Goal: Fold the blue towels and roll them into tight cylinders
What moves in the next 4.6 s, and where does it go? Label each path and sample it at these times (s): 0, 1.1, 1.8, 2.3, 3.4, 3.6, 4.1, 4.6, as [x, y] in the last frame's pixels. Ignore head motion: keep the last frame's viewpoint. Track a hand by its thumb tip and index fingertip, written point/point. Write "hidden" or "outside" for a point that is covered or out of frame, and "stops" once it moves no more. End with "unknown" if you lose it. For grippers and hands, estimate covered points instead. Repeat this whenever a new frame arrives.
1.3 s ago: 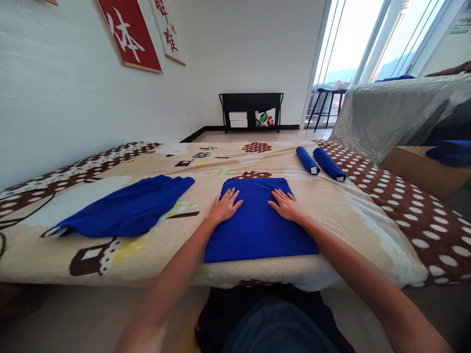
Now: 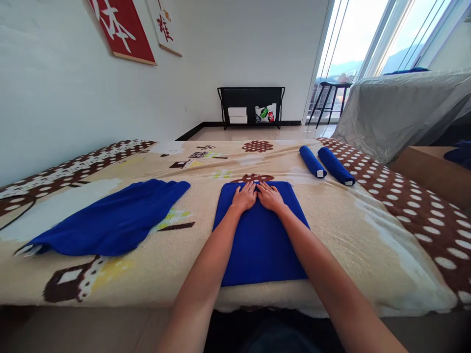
left hand: [256, 192]/[255, 184] [266, 246]/[269, 229] [205, 292]/[220, 274] [199, 292]/[211, 284] [193, 288]/[205, 282] [194, 290]/[204, 284] [200, 274]/[203, 262] [202, 268]/[207, 261]
right hand: [258, 193]/[257, 185] [274, 245]/[268, 228] [326, 283]/[311, 271] [329, 281]/[318, 276] [331, 281]/[318, 273] [331, 284]/[318, 277] [328, 266]/[320, 258] [322, 261]/[319, 254]

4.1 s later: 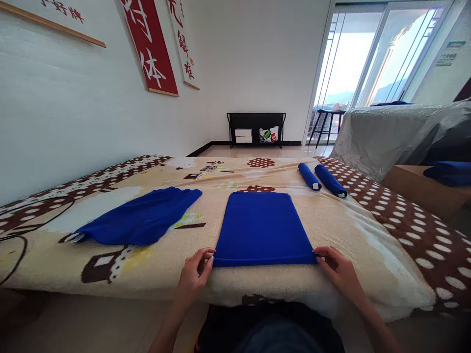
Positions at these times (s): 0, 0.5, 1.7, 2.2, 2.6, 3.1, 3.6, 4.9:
left hand: [212, 259]/[215, 251] [214, 256]/[218, 250] [251, 273]/[261, 262] [228, 273]/[238, 256] [213, 267]/[222, 254] [208, 262]/[216, 257] [209, 264]/[213, 266] [265, 269]/[276, 254]
right hand: [318, 258]/[313, 253] [315, 256]/[312, 251] [281, 272]/[270, 259] [297, 275]/[291, 255] [314, 264]/[304, 254] [317, 260]/[309, 255] [320, 263]/[317, 267] [275, 270]/[266, 257]

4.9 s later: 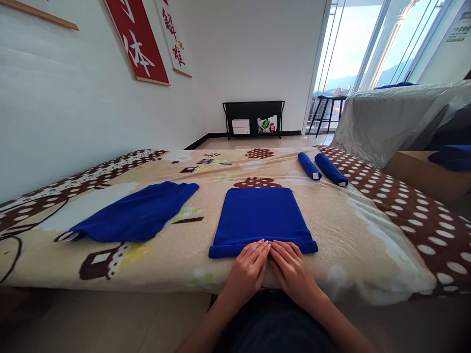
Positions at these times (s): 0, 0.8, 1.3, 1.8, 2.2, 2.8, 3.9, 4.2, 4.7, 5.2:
left hand: [263, 261]/[274, 246] [256, 251]/[259, 236] [212, 257]/[221, 244] [215, 251]/[224, 240] [209, 257]/[216, 246] [252, 248]/[256, 238] [214, 256]/[221, 242] [216, 253]/[226, 240] [212, 256]/[218, 244] [259, 249]/[267, 236]
right hand: [274, 262]/[265, 249] [271, 250]/[270, 235] [313, 254]/[305, 241] [313, 247]/[305, 237] [319, 250]/[309, 241] [278, 250]/[276, 234] [316, 251]/[303, 238] [311, 249]/[302, 237] [315, 249]/[307, 237] [270, 253]/[262, 237]

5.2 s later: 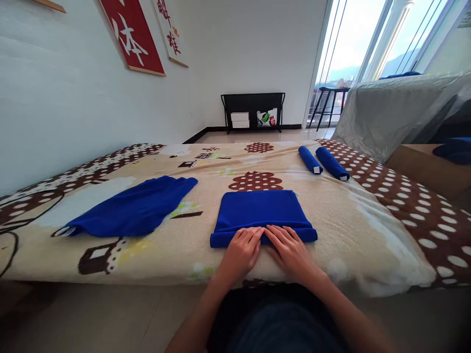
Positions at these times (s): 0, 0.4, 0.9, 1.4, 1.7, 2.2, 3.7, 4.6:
left hand: [259, 244]/[267, 231] [220, 242]/[226, 229] [240, 241]/[242, 227] [251, 242]/[261, 229] [248, 237]/[247, 225] [215, 250]/[225, 235] [258, 247]/[268, 233] [266, 242]/[270, 227]
right hand: [270, 248]/[263, 231] [298, 240]/[297, 226] [285, 240]/[284, 223] [274, 241]/[272, 227] [279, 237]/[279, 222] [312, 242]/[303, 231] [275, 247]/[263, 236] [269, 241]/[265, 228]

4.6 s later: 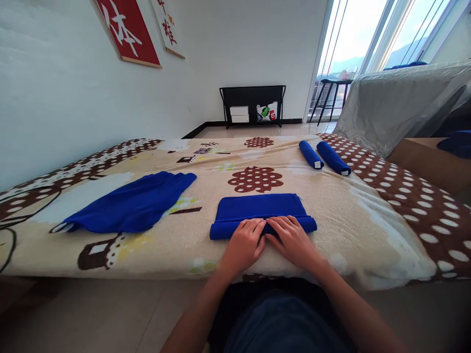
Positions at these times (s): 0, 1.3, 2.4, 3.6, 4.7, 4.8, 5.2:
blue towel: [262, 216] [262, 217] [262, 217] [260, 206] [261, 225] [262, 228] [260, 221]
left hand: [265, 238]/[270, 223] [234, 229]/[236, 222] [213, 239]/[221, 226] [232, 220]/[234, 204] [218, 237]/[226, 227] [217, 240]/[225, 229] [218, 228]/[221, 220]
right hand: [268, 237]/[264, 223] [291, 226]/[292, 217] [312, 232]/[304, 219] [293, 216]/[288, 199] [305, 231]/[297, 220] [306, 235]/[298, 222] [302, 219]/[298, 213]

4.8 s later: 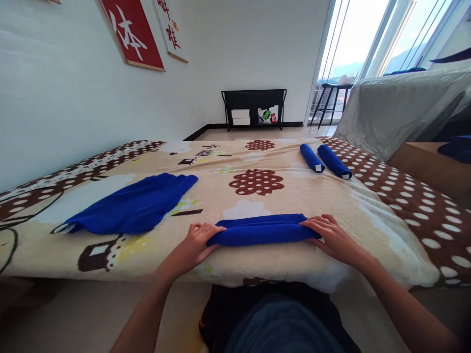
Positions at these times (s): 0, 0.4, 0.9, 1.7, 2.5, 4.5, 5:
blue towel: [263, 230] [262, 224] [261, 217] [261, 216] [268, 208] [327, 99] [317, 150]
left hand: [218, 243]/[226, 232] [219, 230]/[223, 222] [242, 222]/[255, 210] [236, 229]/[238, 214] [229, 226]/[231, 215] [254, 211]/[258, 203] [255, 206]/[258, 201]
right hand: [308, 238]/[299, 226] [303, 222]/[299, 216] [282, 223]/[267, 208] [289, 223]/[283, 208] [304, 204]/[301, 195] [330, 96]/[339, 93] [330, 168]/[327, 163]

